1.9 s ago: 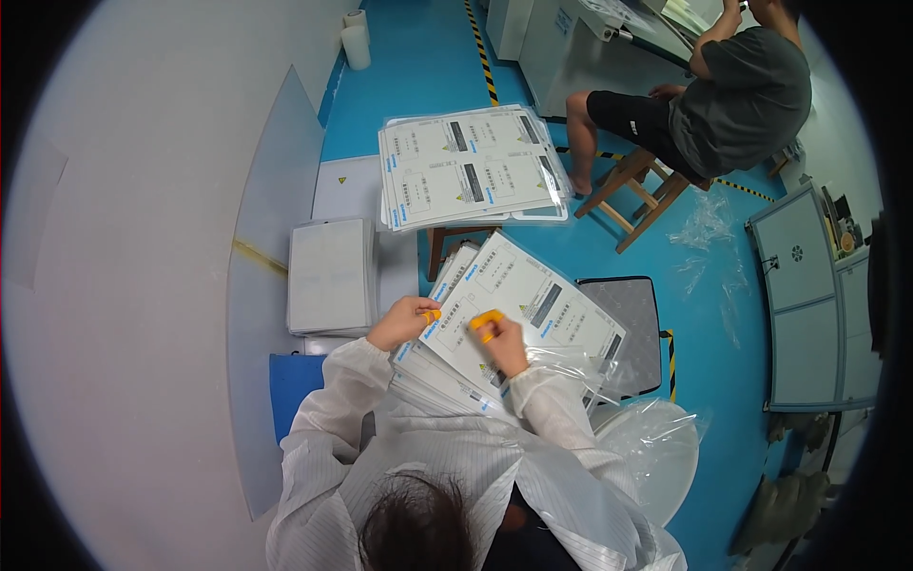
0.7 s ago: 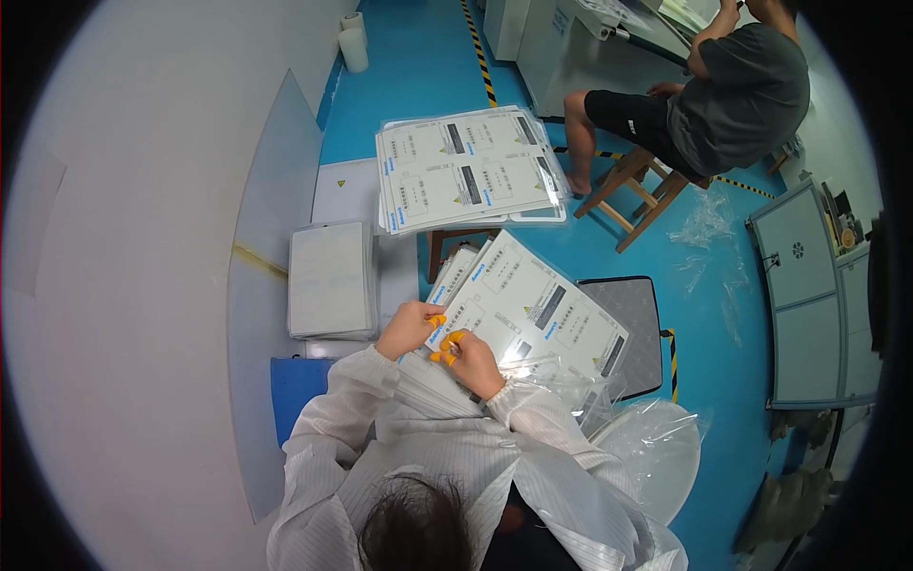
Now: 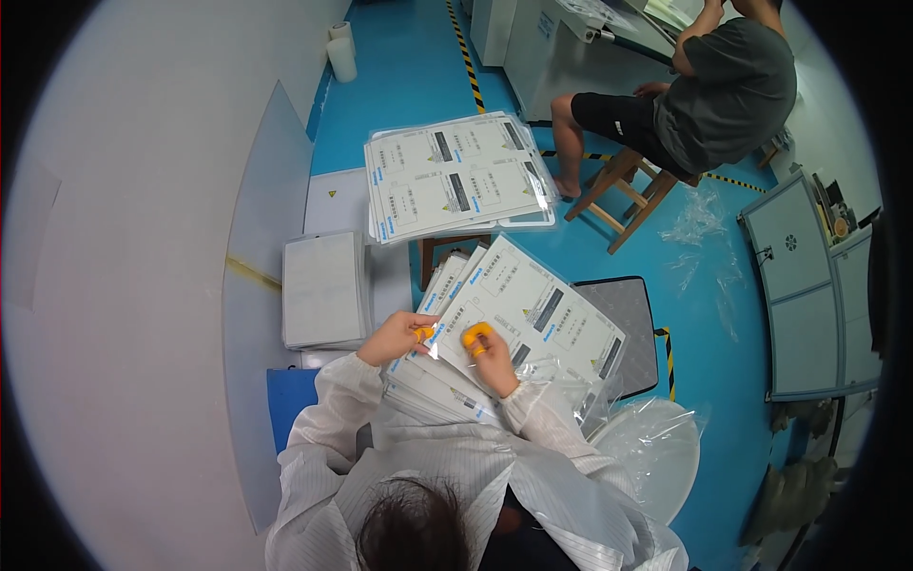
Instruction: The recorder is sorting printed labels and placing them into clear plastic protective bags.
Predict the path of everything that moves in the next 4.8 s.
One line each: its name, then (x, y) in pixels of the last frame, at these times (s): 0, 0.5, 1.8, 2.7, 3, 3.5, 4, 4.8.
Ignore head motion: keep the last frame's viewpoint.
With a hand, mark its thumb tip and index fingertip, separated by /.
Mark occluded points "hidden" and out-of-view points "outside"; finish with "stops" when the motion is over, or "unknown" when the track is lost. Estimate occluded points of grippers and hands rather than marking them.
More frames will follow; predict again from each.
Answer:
printed label sheet: (526, 330) (524, 336) (457, 176) stops
printed label sheet: hidden hidden (509, 343) (519, 324) (504, 331) (511, 334) (527, 337) (530, 334)
bunch of clear plastic film: (571, 391) (570, 384) (621, 366) (559, 356) (543, 360) (535, 365) (545, 368) (548, 368)
left hand: (424, 336)/(440, 322) (451, 332)/(465, 311) (373, 230)/(373, 220) (424, 324)/(428, 307) (412, 328)/(408, 312) (419, 330)/(425, 325) (436, 331)/(439, 326) (439, 330)/(443, 325)
right hand: (471, 344)/(468, 341) (526, 330)/(521, 327) (695, 370)/(684, 360) (462, 332)/(462, 330) (445, 343)/(445, 340) (420, 366)/(434, 350) (430, 368)/(444, 351) (457, 353)/(459, 348)

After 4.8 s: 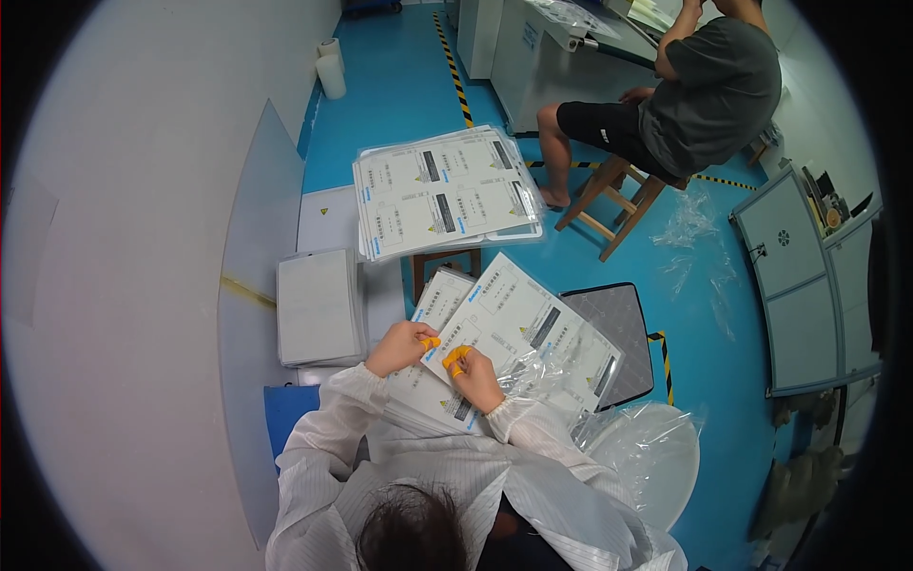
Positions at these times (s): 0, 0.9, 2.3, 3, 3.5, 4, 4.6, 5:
printed label sheet: (522, 345) (519, 346) (442, 196) stops
bunch of clear plastic film: (542, 378) (564, 365) (644, 402) (537, 359) (547, 350) (549, 352) (513, 368) (514, 363)
left hand: (432, 344)/(436, 339) (442, 344)/(455, 333) (359, 240)/(360, 231) (385, 338)/(392, 332) (395, 351)/(396, 341) (394, 343)/(393, 333) (407, 342)/(408, 330) (411, 343)/(412, 330)
right hand: (451, 366)/(452, 361) (524, 336)/(519, 340) (728, 408)/(718, 411) (437, 376)/(440, 374) (452, 337)/(451, 339) (453, 338)/(454, 339) (403, 385)/(414, 368) (402, 383)/(414, 367)

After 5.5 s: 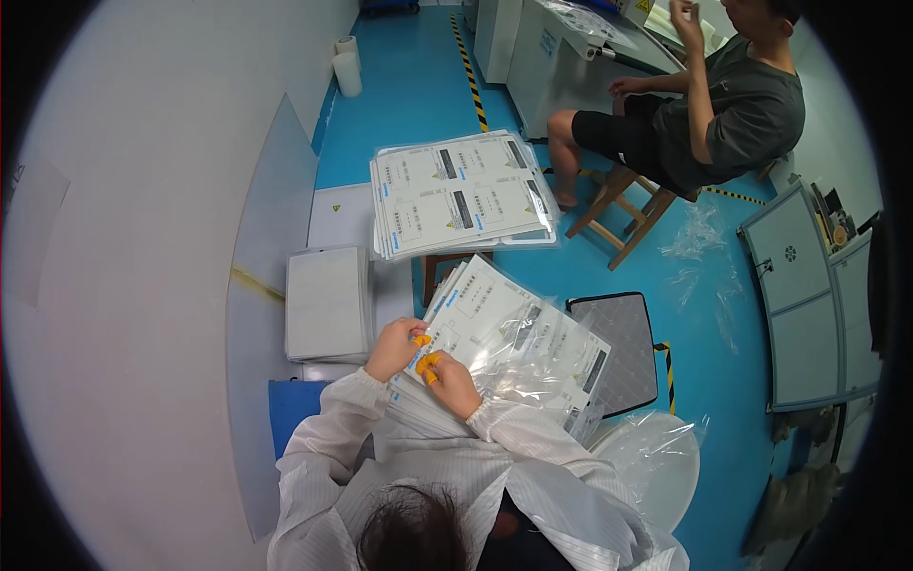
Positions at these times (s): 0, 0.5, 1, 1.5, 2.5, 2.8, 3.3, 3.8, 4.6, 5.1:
printed label sheet: (508, 347) (511, 347) (517, 346) (518, 344) (403, 258) (411, 211) (421, 221) (420, 223) (420, 223) hidden
printed label sheet: hidden hidden hidden hidden (495, 378) (495, 378) (495, 378) (433, 434) (406, 421) (405, 427)
stack of printed label sheets: (491, 361) (491, 361) (491, 361) (491, 361) (491, 361) (491, 361) (491, 361) (418, 477) (420, 459) (426, 458)
bunch of clear plastic film: (525, 363) (527, 364) (552, 355) (575, 352) (645, 384) (634, 393) (659, 521) (580, 542) (549, 535) (552, 535)
left hand: (421, 341)/(424, 328) (425, 337)/(428, 326) (431, 340)/(437, 329) (429, 343)/(436, 330) (308, 311)/(310, 296) (331, 291)/(327, 276) (324, 273)/(319, 257) (332, 410)/(332, 394) (326, 413)/(322, 402) (336, 401)/(335, 398)
right hand: (420, 376)/(428, 366) (424, 378)/(430, 369) (475, 349)/(470, 347) (539, 329)/(541, 328) (708, 414)/(702, 419) (711, 424)/(703, 426) (706, 550)/(713, 541) (577, 536)/(578, 534) (515, 497)/(531, 494) (500, 501)/(512, 498)

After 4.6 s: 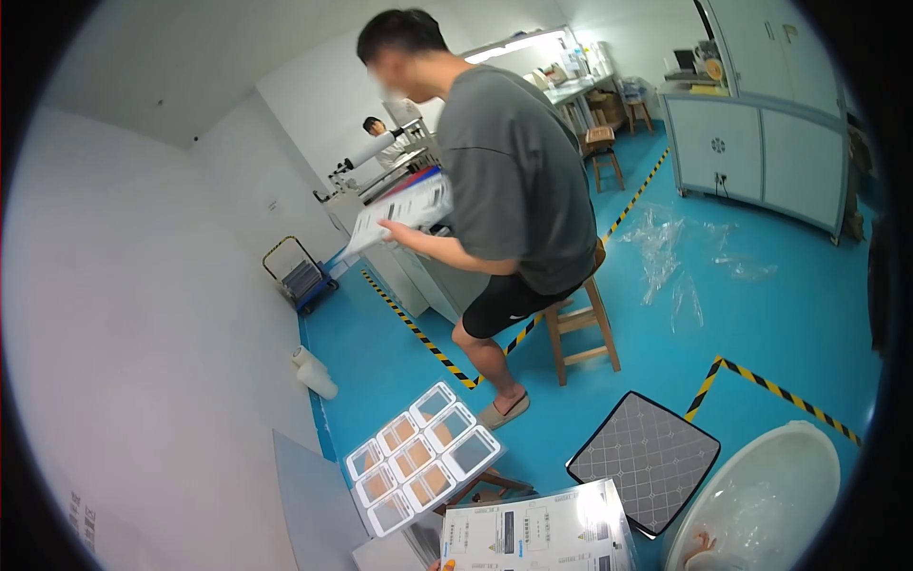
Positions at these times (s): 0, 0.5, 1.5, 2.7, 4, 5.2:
printed label sheet: (532, 545) (535, 551) (563, 531) (551, 525) (617, 474) (602, 500)
stack of printed label sheets: (532, 550) (536, 552) (549, 542) (545, 531) (599, 498) (587, 513)
left hand: (453, 563)/(450, 562) (458, 554)/(460, 556) (458, 560)/(452, 558) (460, 550)/(452, 548) (461, 566)/(453, 557) (483, 548)/(486, 542)
right hand: (689, 533)/(703, 517) (686, 547)/(696, 536) (598, 488)/(613, 471) (623, 470)/(625, 467) (696, 483)/(696, 471) (661, 455)/(660, 455)

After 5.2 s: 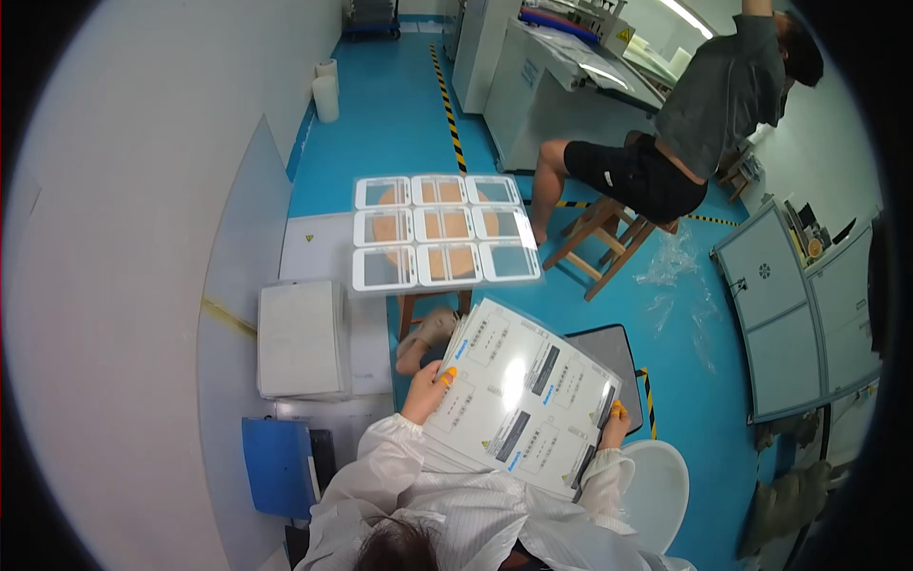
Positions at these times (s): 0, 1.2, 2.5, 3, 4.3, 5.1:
printed label sheet: (522, 394) (525, 397) (519, 390) (524, 395) (534, 384) (543, 383)
stack of printed label sheets: (518, 398) (516, 406) (500, 408) (505, 416) (510, 406) (510, 406)
left hand: (451, 373)/(453, 368) (428, 397)/(431, 393) (406, 405)/(406, 403) (424, 434)/(425, 419) (425, 399)/(437, 384) (429, 401)/(442, 385)
right hand: (616, 403)/(612, 402) (633, 404)/(635, 397) (591, 399)/(587, 389) (587, 397)/(582, 388) (454, 396)/(464, 392) (449, 415)/(453, 407)

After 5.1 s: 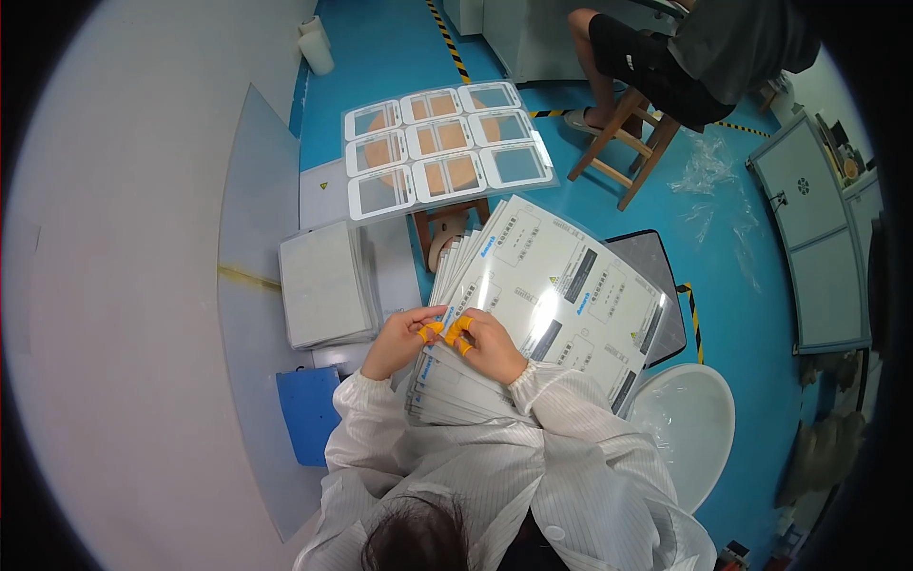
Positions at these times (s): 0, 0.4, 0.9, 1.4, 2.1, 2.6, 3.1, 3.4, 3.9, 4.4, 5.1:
printed label sheet: (553, 301) (556, 294) (539, 292) (450, 140) (441, 144) stops
clear plastic film: (551, 301) (567, 289) (610, 288) (720, 322) (610, 333) (592, 333) (598, 333) (600, 333) (591, 333) (593, 332) (599, 333)
left hand: (433, 330)/(445, 311) (436, 317)/(446, 304) (441, 250)/(448, 241) (363, 179)/(362, 171) (361, 183)/(363, 177) (426, 341)/(431, 326) (426, 343)/(430, 325) (433, 341)/(436, 312) (437, 343)/(446, 313) (434, 343)/(448, 314) (438, 329)/(450, 311)
right hand: (456, 344)/(459, 334) (562, 295)/(553, 286) (647, 308)/(640, 307) (764, 397)/(759, 396) (580, 368)/(563, 356) (486, 348)/(484, 345) (472, 347)/(474, 341) (471, 344)/(476, 336) (454, 354)/(466, 333) (461, 353)/(470, 342) (469, 339)/(475, 328)

